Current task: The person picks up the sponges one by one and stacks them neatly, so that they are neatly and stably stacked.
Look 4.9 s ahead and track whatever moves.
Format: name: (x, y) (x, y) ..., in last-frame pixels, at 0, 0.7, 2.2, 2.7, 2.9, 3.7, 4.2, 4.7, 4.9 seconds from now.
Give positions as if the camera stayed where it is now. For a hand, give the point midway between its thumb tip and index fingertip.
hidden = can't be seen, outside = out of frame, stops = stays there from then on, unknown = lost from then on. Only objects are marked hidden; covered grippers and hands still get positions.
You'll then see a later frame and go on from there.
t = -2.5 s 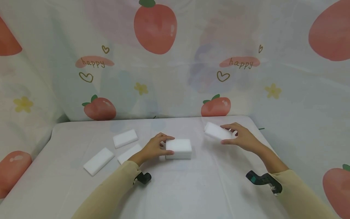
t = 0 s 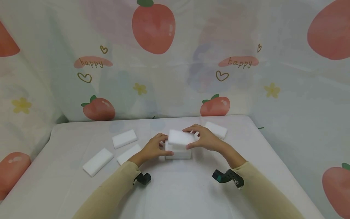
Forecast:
right hand: (190, 139) (188, 141) (187, 143) (187, 143) (187, 143) (196, 136) (218, 123) (222, 127) (222, 128)

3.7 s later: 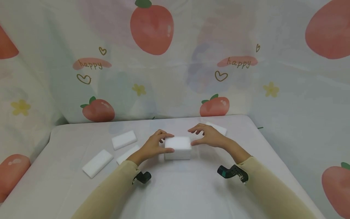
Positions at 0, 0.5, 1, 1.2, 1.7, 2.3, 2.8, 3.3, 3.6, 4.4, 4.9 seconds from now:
white rectangular sponge: (217, 128) (217, 128) (214, 130) (214, 129) (214, 130) (214, 130) (214, 129) (210, 130) (208, 130) (196, 129) (192, 130)
right hand: (196, 137) (217, 123) (222, 127) (222, 129) (222, 130) (222, 130) (222, 130) (218, 130) (215, 131) (204, 130) (200, 131)

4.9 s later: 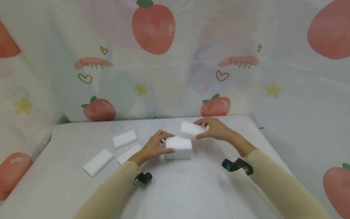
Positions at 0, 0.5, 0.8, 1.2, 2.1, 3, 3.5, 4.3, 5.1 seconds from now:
white rectangular sponge: (193, 130) (188, 132) (185, 134) (182, 135) (178, 139) stops
left hand: (181, 143) (181, 143) (179, 143) (178, 143) (178, 144) (179, 140) (176, 140) (138, 151) (136, 158)
right hand: (201, 131) (196, 133) (193, 135) (190, 137) (187, 140) stops

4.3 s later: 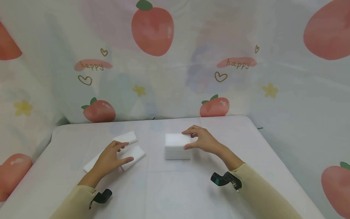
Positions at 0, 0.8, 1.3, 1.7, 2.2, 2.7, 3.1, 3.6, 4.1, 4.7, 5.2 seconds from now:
white rectangular sponge: (132, 156) (132, 157) (132, 158) (133, 157) (136, 156) (138, 151) (140, 146) (145, 140) (154, 137) (166, 133) (174, 134)
left hand: (138, 151) (136, 158) (137, 159) (138, 159) (141, 157) (143, 153) (146, 148) (151, 142) (158, 138) (171, 135) (178, 135)

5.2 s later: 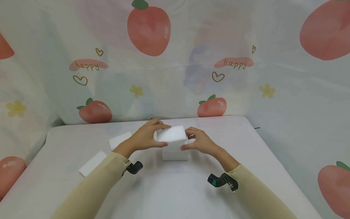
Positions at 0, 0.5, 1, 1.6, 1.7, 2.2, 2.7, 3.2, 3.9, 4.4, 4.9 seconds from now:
white rectangular sponge: (120, 141) (120, 141) (120, 141) (120, 141) (120, 141) (120, 141) (120, 141) (120, 141) (120, 141) (120, 141) (127, 138)
left hand: (176, 136) (179, 137) (179, 138) (179, 138) (180, 138) (180, 138) (180, 138) (179, 138) (151, 136) (126, 139) (126, 143)

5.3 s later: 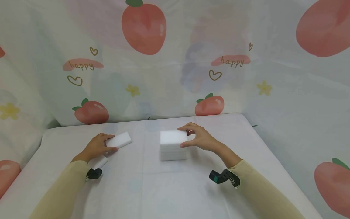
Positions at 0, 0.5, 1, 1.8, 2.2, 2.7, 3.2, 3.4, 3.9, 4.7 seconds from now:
white rectangular sponge: (119, 141) (118, 141) (120, 138) (130, 133) (136, 129) (143, 129) (156, 128) (160, 129) (169, 129) (175, 133)
left hand: (123, 143) (122, 142) (124, 139) (135, 135) (141, 132) (149, 131) (159, 130) (162, 131) (171, 132) (176, 135)

